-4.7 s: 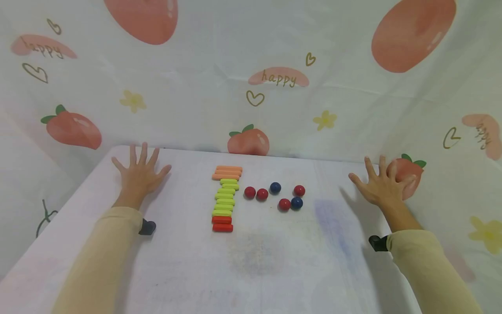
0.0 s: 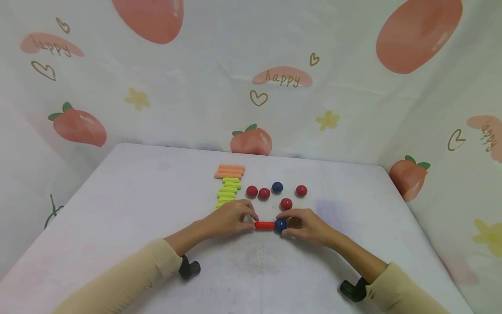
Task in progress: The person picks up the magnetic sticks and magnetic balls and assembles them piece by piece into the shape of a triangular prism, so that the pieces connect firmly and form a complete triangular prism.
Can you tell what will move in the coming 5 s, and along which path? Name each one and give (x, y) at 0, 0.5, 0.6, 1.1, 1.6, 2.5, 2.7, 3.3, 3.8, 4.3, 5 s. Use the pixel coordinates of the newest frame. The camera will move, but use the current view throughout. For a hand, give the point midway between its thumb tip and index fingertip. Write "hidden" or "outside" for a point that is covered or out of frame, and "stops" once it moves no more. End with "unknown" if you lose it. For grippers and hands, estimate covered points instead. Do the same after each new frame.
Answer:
red magnetic stick: (265, 225) (268, 222) (268, 222) (267, 221) (270, 217) (275, 218) stops
red magnetic ball: (252, 192) (252, 192) (252, 192) (252, 192) (251, 200) (264, 206) (266, 206) stops
red magnetic stick: (226, 219) (226, 219) (226, 219) (226, 219) (226, 219) (226, 219) (226, 219) (229, 221) (263, 229) (272, 230) (272, 230)
left hand: (254, 226) (237, 206) (237, 204) (249, 194) (249, 202) (252, 206) (237, 211) (222, 225) (255, 230) (254, 226) (217, 217)

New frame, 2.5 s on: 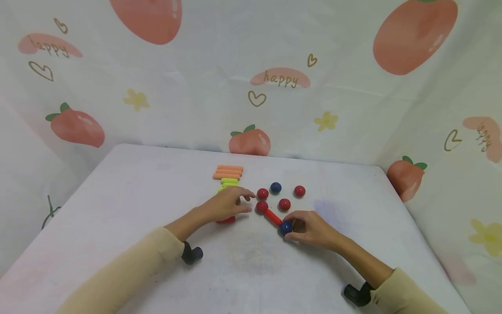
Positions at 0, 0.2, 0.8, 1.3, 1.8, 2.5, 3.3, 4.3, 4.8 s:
red magnetic stick: (227, 220) (227, 220) (228, 222) (261, 229) (271, 230) stops
yellow magnetic stick: hidden hidden (225, 213) hidden hidden (224, 213) (255, 212) stops
red magnetic ball: (262, 194) (262, 194) (262, 194) (262, 194) (262, 194) (262, 194) (262, 194) (262, 193) (245, 212)
left hand: (250, 207) (235, 211) (221, 225) (253, 231) (253, 226) (215, 218) (249, 219) (261, 195) (244, 216)

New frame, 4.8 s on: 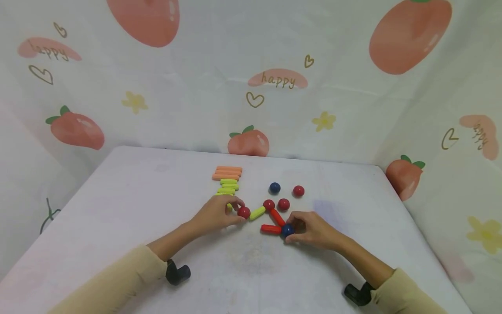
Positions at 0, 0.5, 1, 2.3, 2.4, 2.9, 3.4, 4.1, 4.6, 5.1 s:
red magnetic ball: (244, 213) (253, 230) (255, 229) (255, 232) (255, 232) stops
yellow magnetic stick: (222, 207) (222, 207) (222, 207) (222, 207) (222, 207) (222, 207) (224, 208) (237, 197) (269, 192) (270, 194)
left hand: (243, 217) (251, 232) (251, 230) (254, 226) (255, 228) (254, 221) (221, 205) (235, 201) (268, 197) (240, 193)

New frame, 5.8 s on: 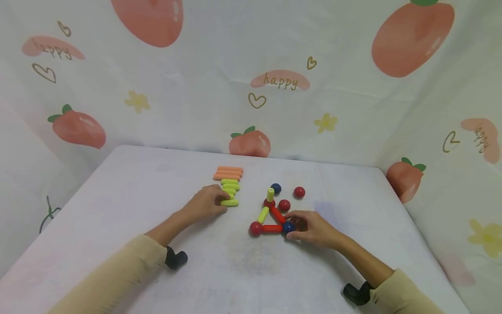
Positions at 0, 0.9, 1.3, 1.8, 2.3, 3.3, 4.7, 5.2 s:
yellow magnetic stick: (229, 203) (255, 213) (256, 221) stops
red magnetic ball: (299, 193) (299, 193) (299, 193) (299, 193) (299, 193) (273, 186) stops
red magnetic ball: (285, 206) (285, 206) (285, 206) (285, 206) (285, 206) (285, 206) (256, 212) (257, 212)
left hand: (226, 206) (254, 220) (255, 231) stops
right hand: (283, 230) (283, 230) (283, 230) (289, 210) (296, 193) (273, 191) (253, 216) (268, 219)

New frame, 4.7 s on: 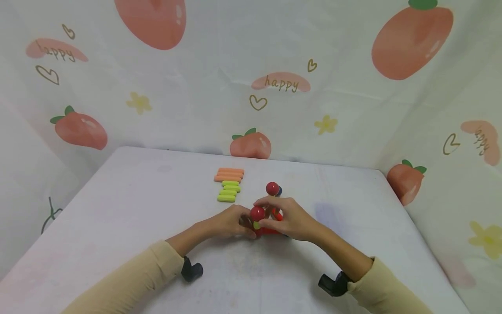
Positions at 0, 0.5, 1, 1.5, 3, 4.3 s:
orange magnetic stick: (227, 179) (227, 179) (227, 179) (228, 178) (257, 197) (269, 204)
left hand: (256, 232) (256, 232) (239, 204) (214, 177) (255, 188) (236, 186)
right hand: (254, 218) (269, 221) (283, 229) stops

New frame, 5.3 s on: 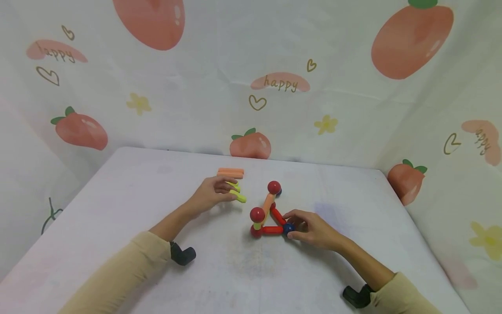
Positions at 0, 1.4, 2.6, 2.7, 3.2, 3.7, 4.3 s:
blue magnetic ball: (289, 229) (288, 230) (278, 234) stops
red magnetic ball: (273, 207) (273, 207) (292, 208) stops
red magnetic stick: (272, 230) (272, 230) (268, 220) (268, 220) (268, 220) (268, 220) hidden
red magnetic ball: (256, 233) (256, 233) (261, 208) (261, 208) (261, 208) (261, 208) hidden
yellow magnetic stick: (257, 226) (257, 226) (263, 200) stops
red magnetic ball: (274, 187) (274, 187) (298, 191) stops
red magnetic ball: (257, 215) (257, 215) (265, 188) stops
orange magnetic stick: (268, 203) (268, 203) (278, 200) stops
yellow magnetic stick: (238, 196) (267, 199) (282, 189) stops
yellow magnetic stick: (226, 193) (226, 193) (226, 193) (227, 194) (230, 197) (243, 209) (279, 222)
left hand: (234, 191) (257, 206) (255, 197) (248, 193) (227, 195) (244, 210) (279, 225)
right hand: (282, 230) (283, 230) (287, 209) stops

